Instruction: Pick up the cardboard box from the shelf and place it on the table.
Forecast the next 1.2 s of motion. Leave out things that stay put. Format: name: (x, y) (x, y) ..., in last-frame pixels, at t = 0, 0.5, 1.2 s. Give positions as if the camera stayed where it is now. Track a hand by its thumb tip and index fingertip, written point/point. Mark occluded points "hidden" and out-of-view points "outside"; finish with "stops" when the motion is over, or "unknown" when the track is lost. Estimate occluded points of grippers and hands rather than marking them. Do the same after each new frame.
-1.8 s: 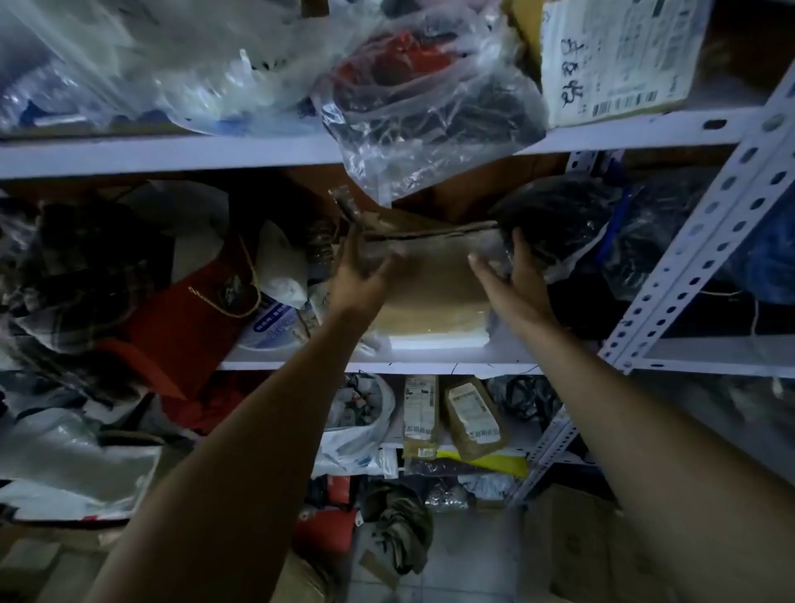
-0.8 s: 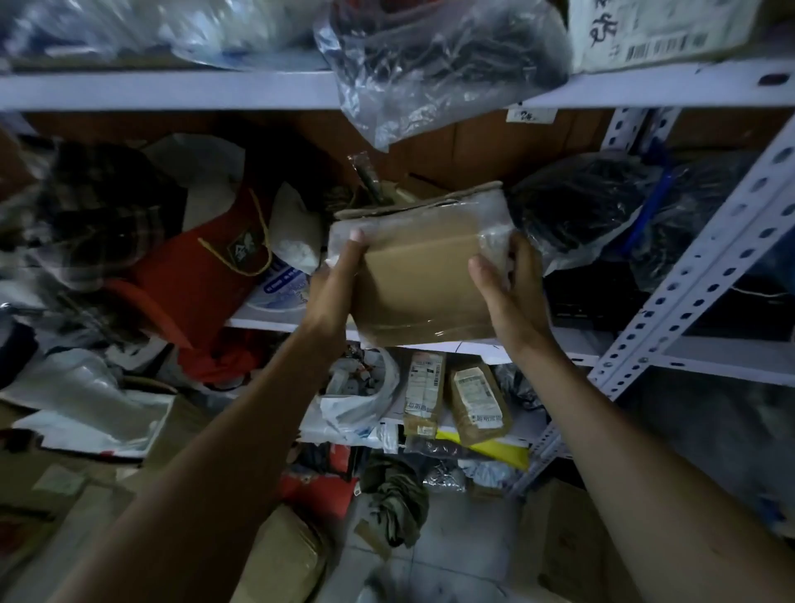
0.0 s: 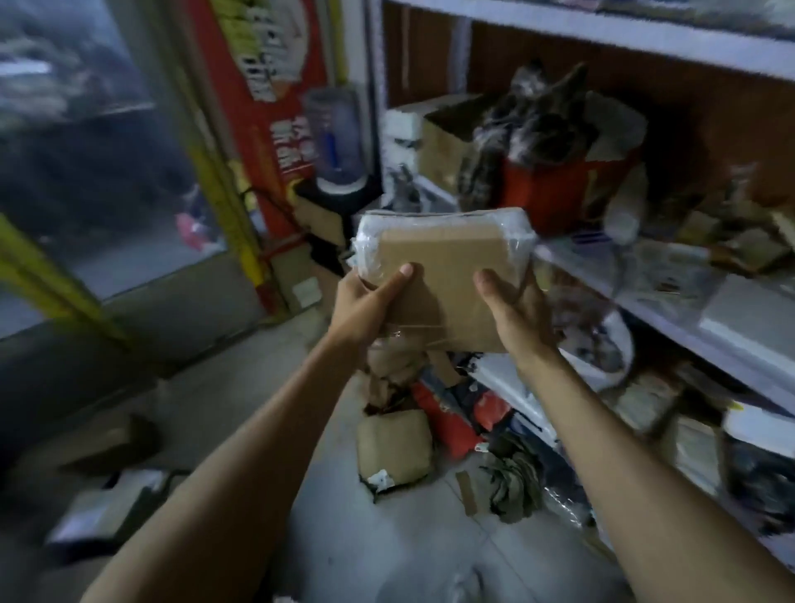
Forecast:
taped cardboard box: (443, 280) (31, 462) hidden
left hand: (410, 269)/(405, 266) outside unknown
right hand: (474, 273)/(488, 261) (69, 422)/(86, 389) unknown

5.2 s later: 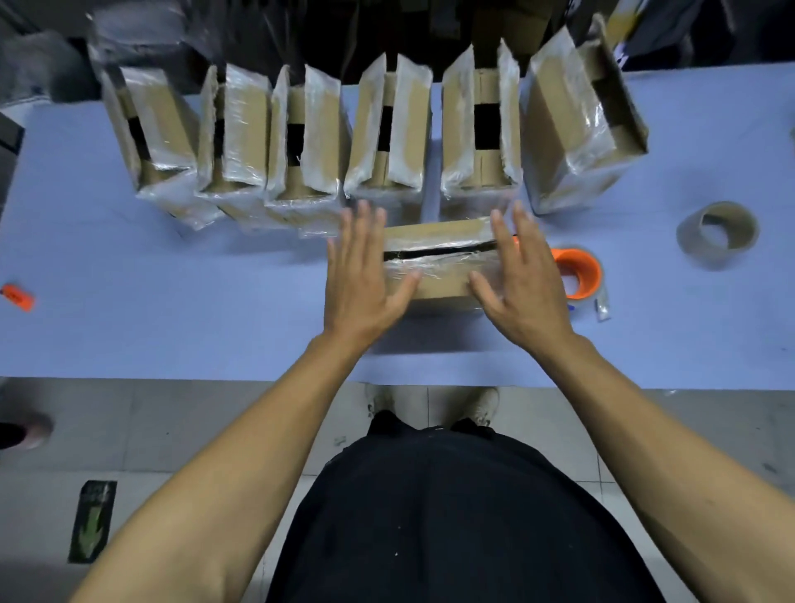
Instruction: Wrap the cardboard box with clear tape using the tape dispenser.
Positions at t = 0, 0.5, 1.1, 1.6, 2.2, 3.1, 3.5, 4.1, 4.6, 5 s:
taped cardboard box: (440, 261) (437, 261) (437, 269) (424, 285) (428, 293) (450, 281) (450, 281) (448, 273) (415, 273) (410, 271)
orange and blue tape dispenser: (571, 272) (562, 268) (548, 254) (443, 236) (449, 225) (465, 238) (456, 237) (503, 247) (532, 273) (514, 279)
left hand: (416, 267)/(375, 208) (433, 299)/(408, 241) (428, 305)/(410, 249) (419, 312)/(419, 257) (389, 233)/(398, 232) (384, 269)/(369, 271) (384, 227)/(402, 246) (387, 235)/(399, 253) (355, 243)/(352, 249) (479, 260)/(475, 221)
right hand: (473, 270)/(496, 212) (526, 260)/(527, 240) (579, 273)/(575, 245) (444, 269)/(448, 234) (433, 262)/(436, 219) (451, 261)/(440, 226) (450, 258)/(438, 222) (512, 271)/(496, 206) (541, 299)/(531, 253) (529, 305)/(526, 266)

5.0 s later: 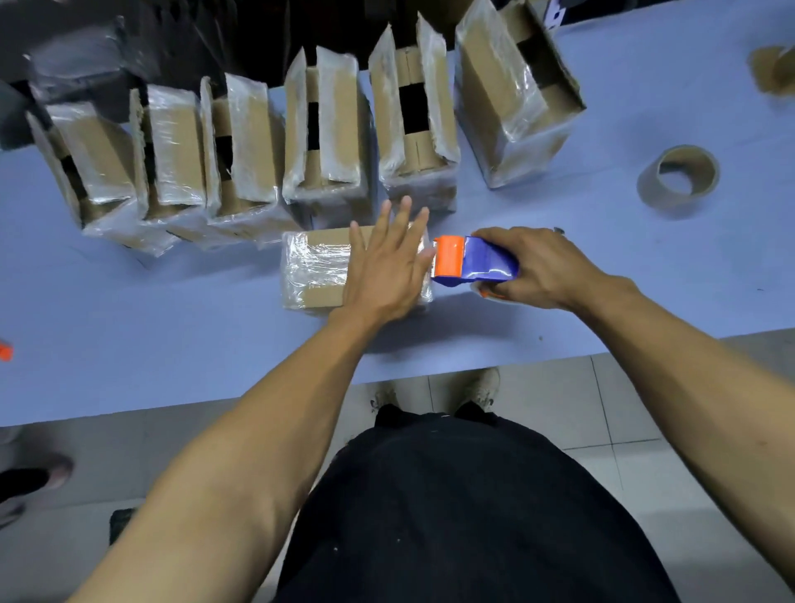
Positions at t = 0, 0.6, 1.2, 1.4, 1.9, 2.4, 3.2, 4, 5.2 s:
taped cardboard box: (355, 270) (363, 267) (353, 273) (364, 320) (387, 329) (387, 329) (378, 323) (382, 326) (369, 330)
orange and blue tape dispenser: (478, 260) (481, 262) (460, 261) (476, 235) (402, 216) (393, 223) (460, 254) (480, 256) (448, 266)
left hand: (427, 248)/(419, 209) (429, 245)/(424, 215) (425, 243)/(419, 211) (380, 242)/(375, 236) (347, 205)/(366, 213) (340, 211)/(351, 222) (355, 249)/(354, 267) (389, 241)/(379, 263) (350, 244)/(356, 249)
right hand: (483, 287)/(475, 246) (493, 279)/(483, 248) (481, 283)/(482, 256) (489, 259)/(496, 230) (430, 243)/(424, 187) (432, 247)/(416, 193) (470, 275)/(479, 242) (478, 285)/(489, 248) (399, 236)/(414, 267)

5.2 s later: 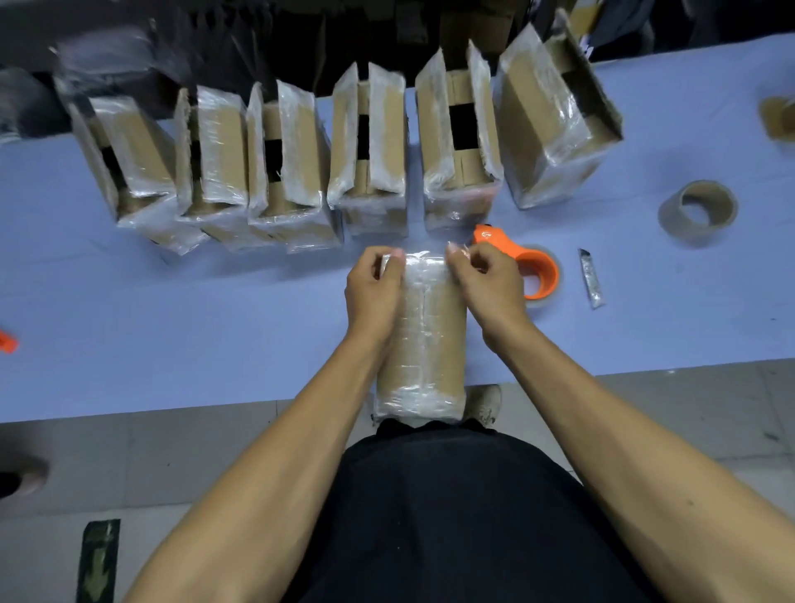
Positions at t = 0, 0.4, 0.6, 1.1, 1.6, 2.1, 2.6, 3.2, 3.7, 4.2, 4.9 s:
taped cardboard box: (422, 336) (410, 289) (411, 292) (415, 302) (394, 285) (426, 327) (421, 351) (423, 357) (423, 357) (423, 357) (414, 353)
orange and blue tape dispenser: (522, 264) (522, 264) (522, 264) (522, 264) (522, 264) (522, 264) (507, 265) (499, 236) (439, 253) (505, 266) (505, 282)
left hand: (398, 251)/(403, 256) (377, 249)/(366, 238) (392, 253)/(371, 223) (406, 251)/(399, 244) (328, 282)/(314, 283) (415, 307)/(387, 282) (409, 280)/(405, 276) (444, 190)/(461, 216) (384, 212)/(398, 226) (343, 270)/(347, 278) (367, 261)/(382, 293)
right hand: (449, 245)/(458, 277) (456, 238)/(458, 229) (416, 248)/(441, 215) (431, 209)/(449, 189) (451, 284)/(453, 268) (449, 266)/(450, 246) (489, 294)/(515, 242) (499, 261)/(520, 221) (454, 271)/(458, 218) (510, 285)/(518, 252) (494, 305)/(513, 273)

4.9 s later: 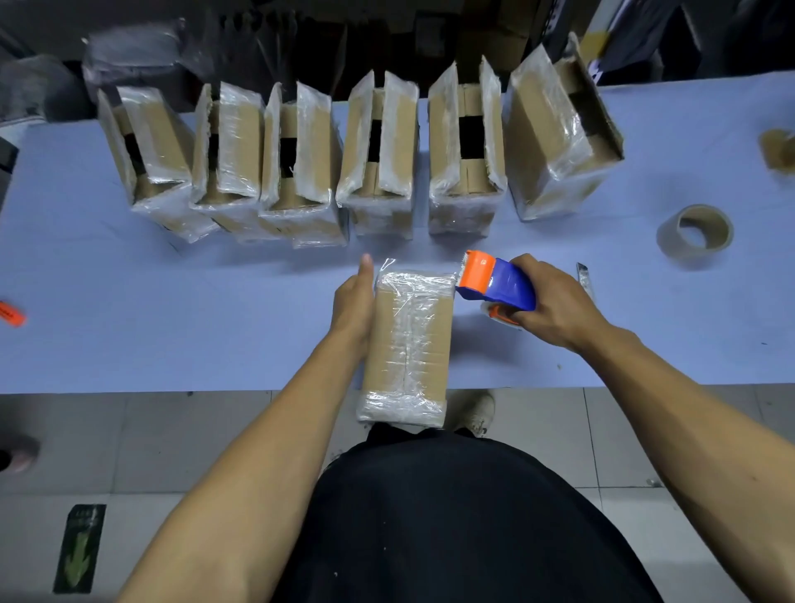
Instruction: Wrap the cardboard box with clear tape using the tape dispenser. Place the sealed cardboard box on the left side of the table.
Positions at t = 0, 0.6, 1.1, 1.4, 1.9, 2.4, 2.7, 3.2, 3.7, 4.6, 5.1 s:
taped cardboard box: (409, 348) (410, 347) (410, 348) (409, 349) (407, 301) (410, 303) (409, 307) (414, 313) (414, 268) (212, 318) (92, 238)
orange and blue tape dispenser: (499, 283) (519, 293) (493, 278) (496, 282) (517, 295) stops
left hand: (371, 259)/(383, 291) (415, 271)/(403, 288) (411, 267)/(399, 271) (395, 274)/(399, 278) (374, 249)/(377, 251) (374, 245)/(360, 237) (405, 236)/(403, 236) (390, 234)/(390, 242) (401, 291)/(373, 263) (170, 355)/(173, 327) (29, 258)/(44, 243)
right hand: (490, 310)/(510, 279) (542, 316)/(545, 290) (500, 308)/(504, 257) (477, 299)/(485, 264) (432, 238)/(427, 233) (434, 245)/(425, 245) (406, 253)/(409, 252) (430, 233)/(431, 236) (422, 323)/(426, 289) (201, 343)/(226, 308) (52, 248)/(78, 242)

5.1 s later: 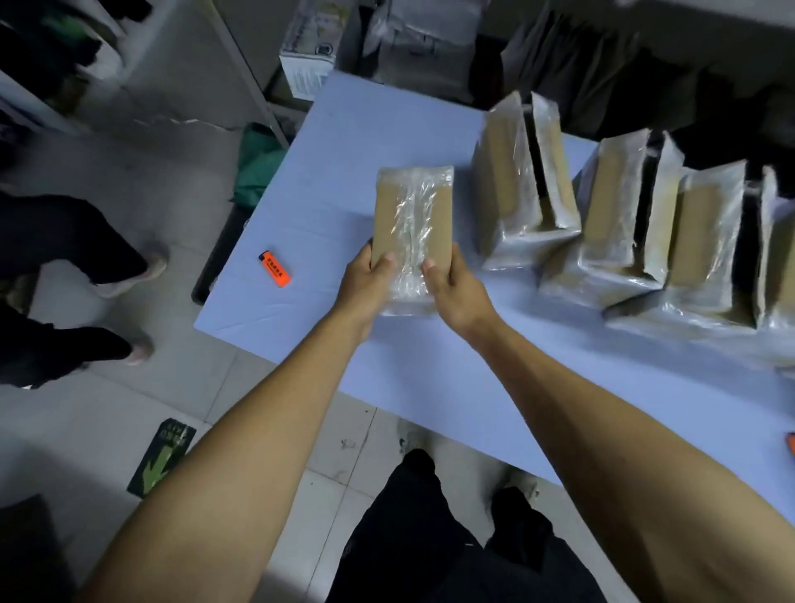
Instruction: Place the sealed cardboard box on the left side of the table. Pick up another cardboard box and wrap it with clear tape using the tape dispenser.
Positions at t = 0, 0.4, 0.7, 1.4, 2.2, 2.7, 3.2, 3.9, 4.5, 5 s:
taped cardboard box: (414, 239) (410, 224) (404, 221) stops
orange and blue tape dispenser: (790, 444) (790, 444) (790, 444) (790, 444) (790, 444) (790, 444) outside outside (727, 377) (743, 378)
taped cardboard box: (524, 180) (524, 180) (529, 169) (524, 252) (471, 351) (648, 402) (781, 463) (790, 476) outside outside
left hand: (390, 256)/(399, 240) (399, 230)/(380, 183) (539, 236)/(534, 175) (501, 295)/(508, 280) (443, 371)/(453, 325) (618, 385)/(567, 325) (752, 429)/(696, 365) (745, 427)/(693, 371) (759, 391)/(765, 420) outside
right hand: (427, 260)/(432, 253) (474, 271)/(487, 252) (563, 286)/(563, 274) (539, 288)/(537, 272) (515, 306)/(527, 301) (751, 417)/(738, 436) outside outside outside outside

